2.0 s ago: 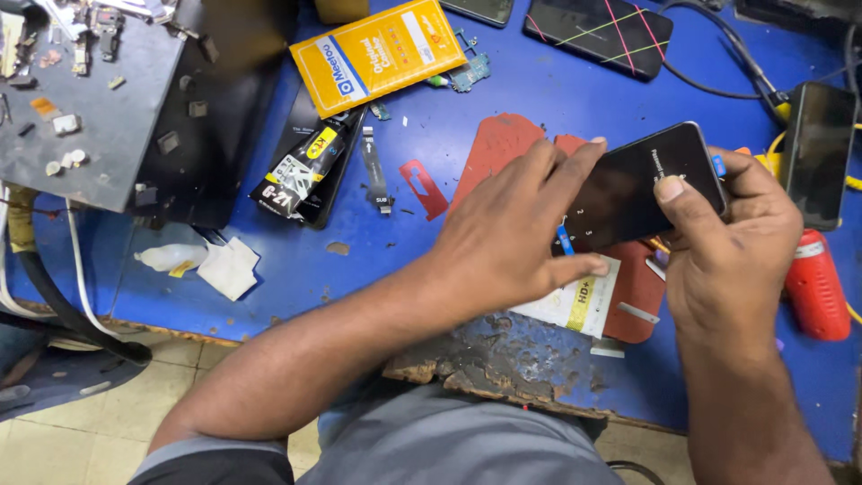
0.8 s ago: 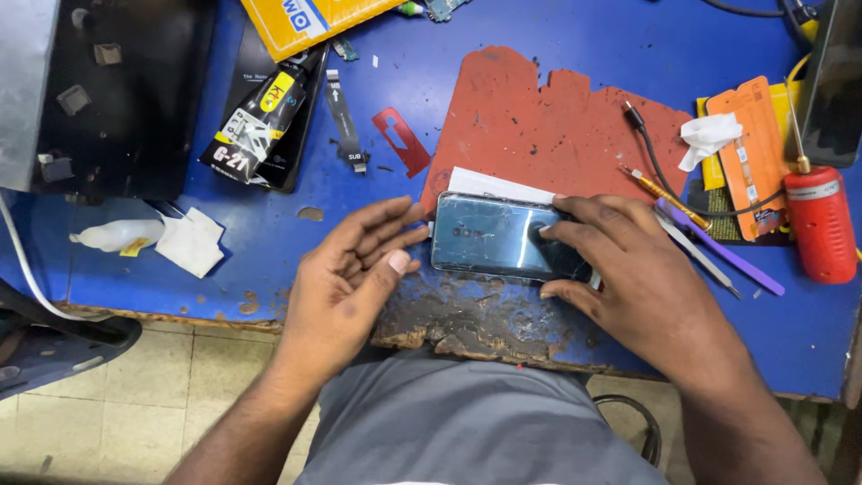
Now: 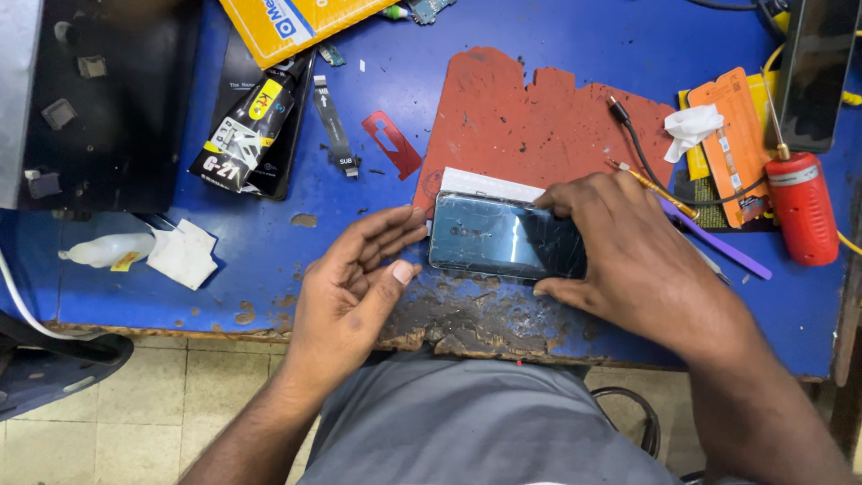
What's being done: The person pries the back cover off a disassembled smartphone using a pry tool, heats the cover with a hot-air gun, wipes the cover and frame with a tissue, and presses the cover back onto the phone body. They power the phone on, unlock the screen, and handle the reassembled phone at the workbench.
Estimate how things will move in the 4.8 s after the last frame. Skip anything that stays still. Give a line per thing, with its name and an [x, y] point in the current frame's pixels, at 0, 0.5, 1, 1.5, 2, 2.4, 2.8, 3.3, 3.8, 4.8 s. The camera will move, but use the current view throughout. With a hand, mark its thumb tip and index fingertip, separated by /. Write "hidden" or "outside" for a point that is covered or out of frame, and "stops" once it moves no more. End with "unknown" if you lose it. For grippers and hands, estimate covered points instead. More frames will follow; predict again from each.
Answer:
phone back cover: [510, 237] [509, 236] [545, 171] [566, 97] stops
black and yellow glue tube: [248, 132] [248, 132] [248, 132] [258, 96] [442, 316] [519, 263] [564, 218] [483, 229] [479, 212] [482, 181]
small black glue cap with pin: [299, 65] [299, 65] [299, 65] [291, 50] [389, 314] [427, 282] [380, 265] hidden hidden hidden
left hand: [407, 269]/[405, 212] [409, 272]/[410, 214] [346, 229]/[322, 168] [242, 150]/[213, 44] [462, 356]/[443, 271] [440, 290]/[419, 261] [375, 267]/[378, 273] [464, 327]/[444, 310] stops
right hand: [546, 294]/[550, 199] [543, 294]/[540, 191] [611, 211]/[608, 139] [642, 99]/[667, 73] [493, 325]/[476, 284] [542, 274]/[559, 238] [574, 221]/[564, 203] [511, 220]/[489, 211] [500, 211]/[488, 195] [497, 163]/[496, 167]

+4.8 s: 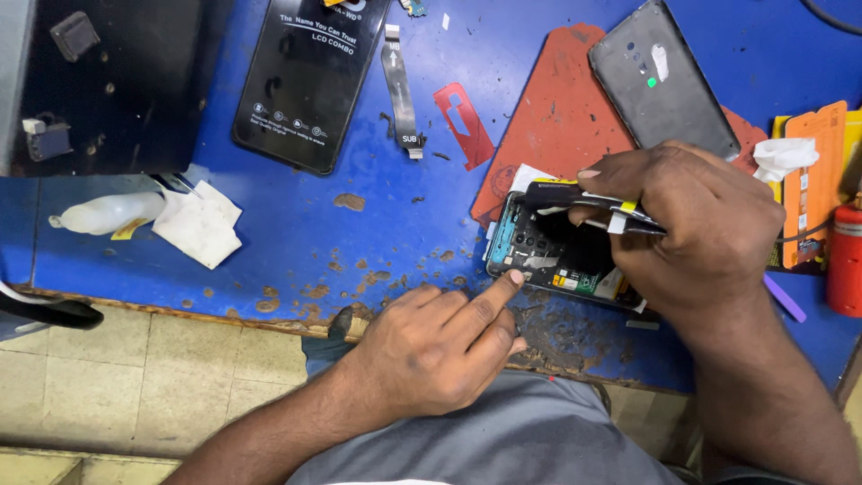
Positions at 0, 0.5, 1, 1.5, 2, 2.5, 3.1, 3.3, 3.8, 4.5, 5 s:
black and yellow glue tube: [590, 206] [605, 204] [631, 215] [650, 224] [674, 234] [691, 241] [715, 253] [723, 257] [733, 267] [728, 290] [722, 306]
small black glue cap with pin: hidden hidden hidden hidden [479, 306] [465, 287] stops
left hand: [516, 346]/[493, 327] [517, 344]/[490, 326] [512, 340]/[488, 327] [508, 341]/[491, 321] [471, 301]/[480, 272] [430, 290]/[459, 259] [437, 281]/[457, 258] [435, 282]/[456, 259] stops
right hand: [598, 182]/[604, 191] [610, 186]/[622, 184] [624, 195]/[655, 202] [664, 205]/[671, 212] [673, 212]/[700, 222] [679, 236]/[721, 236] [696, 244]/[746, 253] [728, 241]/[757, 258] [751, 251]/[766, 262] [752, 279]/[758, 282] [744, 300]/[748, 299]

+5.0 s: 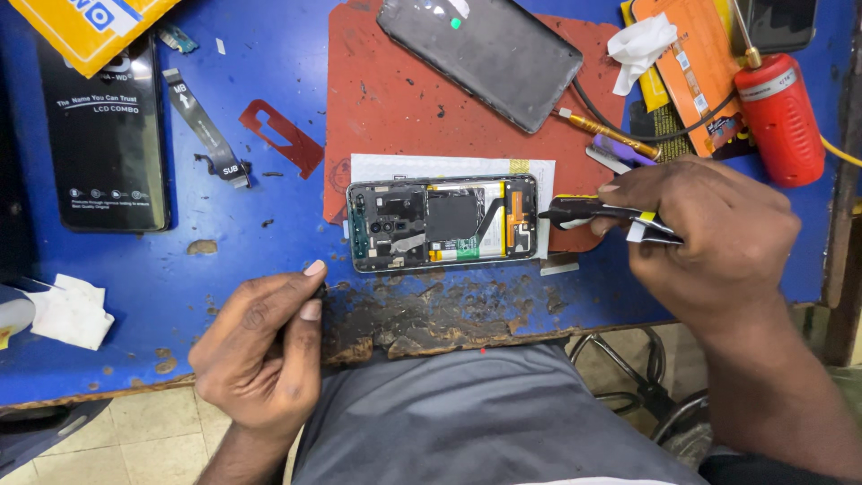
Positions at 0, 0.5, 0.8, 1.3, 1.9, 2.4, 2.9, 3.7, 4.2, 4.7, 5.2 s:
black and yellow glue tube: [612, 217] [609, 235] [607, 249] [598, 262] [569, 265] [537, 262] [504, 256] [458, 253] [424, 251] [406, 243] [406, 204]
left hand: [306, 292]/[308, 265] [304, 295]/[310, 269] [302, 303]/[311, 272] [298, 306]/[310, 276] [298, 307]/[313, 275] [298, 311]/[316, 276] [297, 315]/[314, 277] [298, 311]/[312, 273] [296, 318]/[310, 278] [298, 319]/[308, 280] [292, 310]/[301, 286]
right hand: [632, 203]/[625, 202] [628, 219]/[624, 219] [628, 236]/[621, 233] [618, 253]/[609, 243] [576, 247]/[572, 246] [555, 255]/[539, 240] [527, 256]/[505, 238] [481, 249]/[458, 236] [444, 247]/[419, 234] [428, 233]/[397, 221] [430, 188]/[405, 189]

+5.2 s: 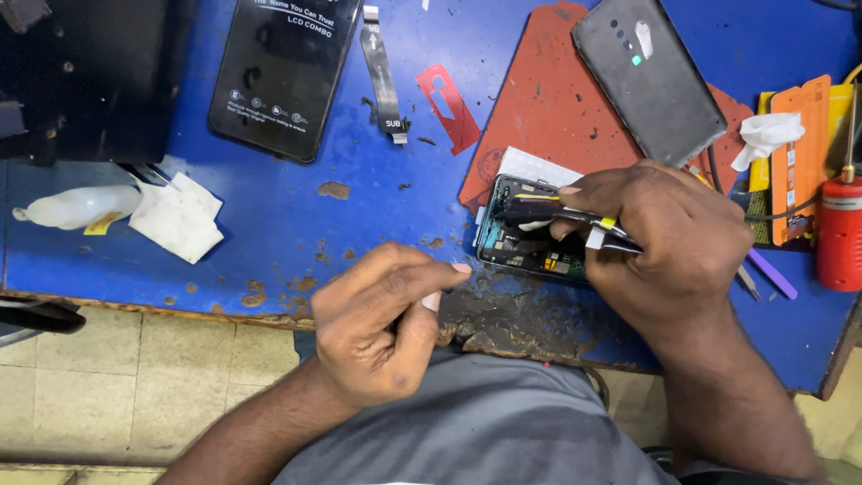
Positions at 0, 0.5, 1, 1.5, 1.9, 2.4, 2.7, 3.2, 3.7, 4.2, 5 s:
phone back cover: [649, 85] [649, 85] [649, 85] [649, 85] [649, 85] [649, 85] [649, 85] [678, 72] [468, 273] [345, 237] [377, 242]
black and yellow glue tube: [568, 218] [575, 217] [603, 263] [548, 242] [547, 241] [567, 278] [439, 316] [344, 165] [313, 184] stops
small black glue cap with pin: hidden hidden [447, 236] [475, 257] [474, 251] [468, 280] [313, 324] [396, 131] stops
crumpled white tissue: [768, 136] [768, 136] [768, 136] [768, 136] [768, 136] [768, 136] [768, 136] [768, 136] [768, 136] [833, 128] [775, 263]
left hand: [419, 285]/[451, 267] [445, 274]/[455, 250] [436, 256]/[446, 231] [444, 288]/[448, 256] [442, 279]/[446, 254] [487, 314]/[467, 270] [452, 382]/[445, 267] [365, 186]/[363, 123] [477, 305]/[472, 312] [361, 266]/[362, 250] [398, 271]/[402, 273]
right hand: [592, 211]/[587, 207] [594, 210]/[597, 208] [615, 280]/[604, 235] [568, 245]/[552, 217] [566, 244]/[551, 217] [565, 276]/[577, 236] [523, 316]/[527, 224] [683, 112]/[723, 65] [544, 333]/[551, 268] outside [825, 271]/[802, 264]

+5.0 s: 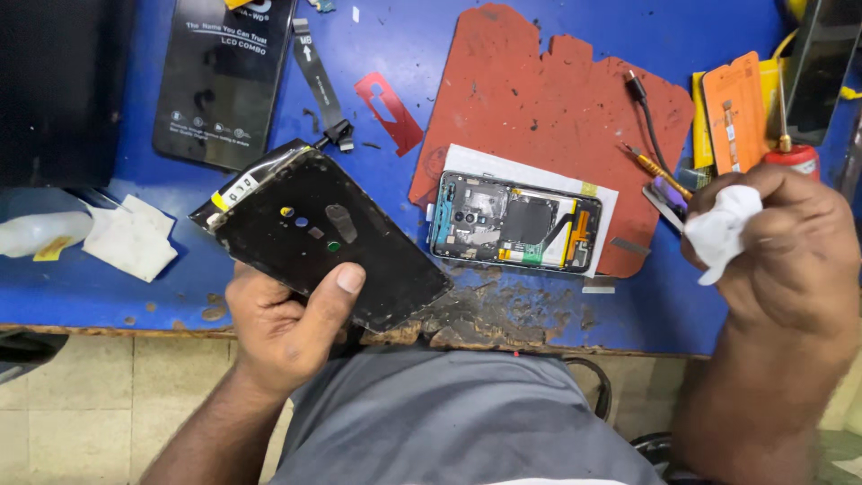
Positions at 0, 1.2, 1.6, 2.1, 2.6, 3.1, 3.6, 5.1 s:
smartphone body: [516, 224] [516, 224] [516, 224] [516, 224] [516, 224] [472, 219] [472, 217] [485, 226]
phone back cover: [330, 242] [326, 247] [339, 244] [342, 243] [350, 250] [466, 311] [463, 305] [395, 305]
crumpled white tissue: [721, 229] [751, 180] [629, 203] [494, 207] [491, 203] [490, 205] [487, 208] [500, 211]
left hand: [350, 268]/[355, 269] [349, 272]/[349, 284] [358, 269]/[365, 261] [361, 269]/[366, 257] [368, 272]/[375, 265] [447, 326]/[475, 275] [448, 319]/[458, 303] [390, 314]/[415, 308]
right hand: [760, 231]/[742, 228] [725, 205]/[744, 176] [616, 223]/[633, 208] [509, 250]/[492, 221] [498, 241]/[494, 211] [512, 254]/[491, 215] [517, 260]/[492, 221] [502, 245]/[501, 221]

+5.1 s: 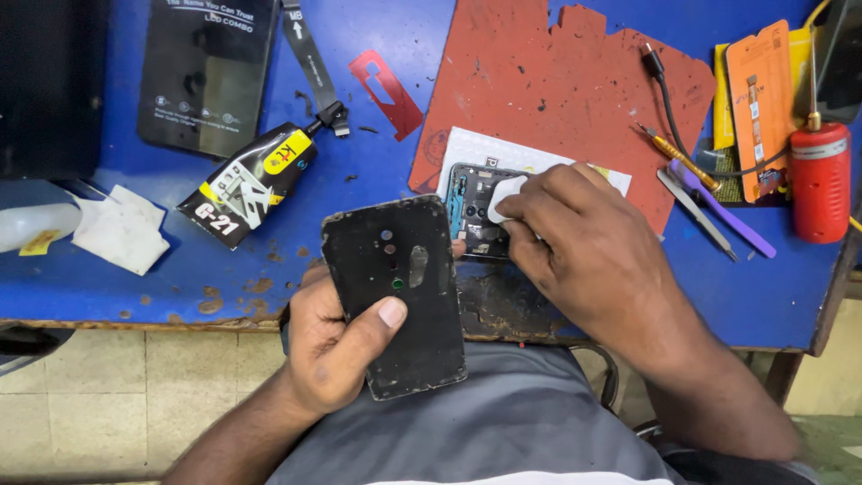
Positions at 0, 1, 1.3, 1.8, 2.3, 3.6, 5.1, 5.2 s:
phone back cover: [396, 296] [396, 297] [396, 298] [382, 272] [385, 246] [682, 234] [533, 215] [534, 215]
crumpled white tissue: [506, 197] [505, 194] [504, 196] [776, 131] [760, 122] stops
left hand: [391, 306]/[417, 300] [390, 311]/[416, 297] [393, 309]/[424, 284] [377, 289]/[414, 249] [397, 281]/[399, 259] [343, 260]/[298, 201] [457, 249]/[480, 213] [453, 249]/[480, 214]
right hand: [508, 232]/[507, 207] [510, 227]/[506, 204] [508, 231]/[506, 208] [789, 157]/[796, 143] [758, 204]/[827, 156] [676, 352]/[651, 251] [558, 276]/[533, 238] [558, 273]/[529, 237]

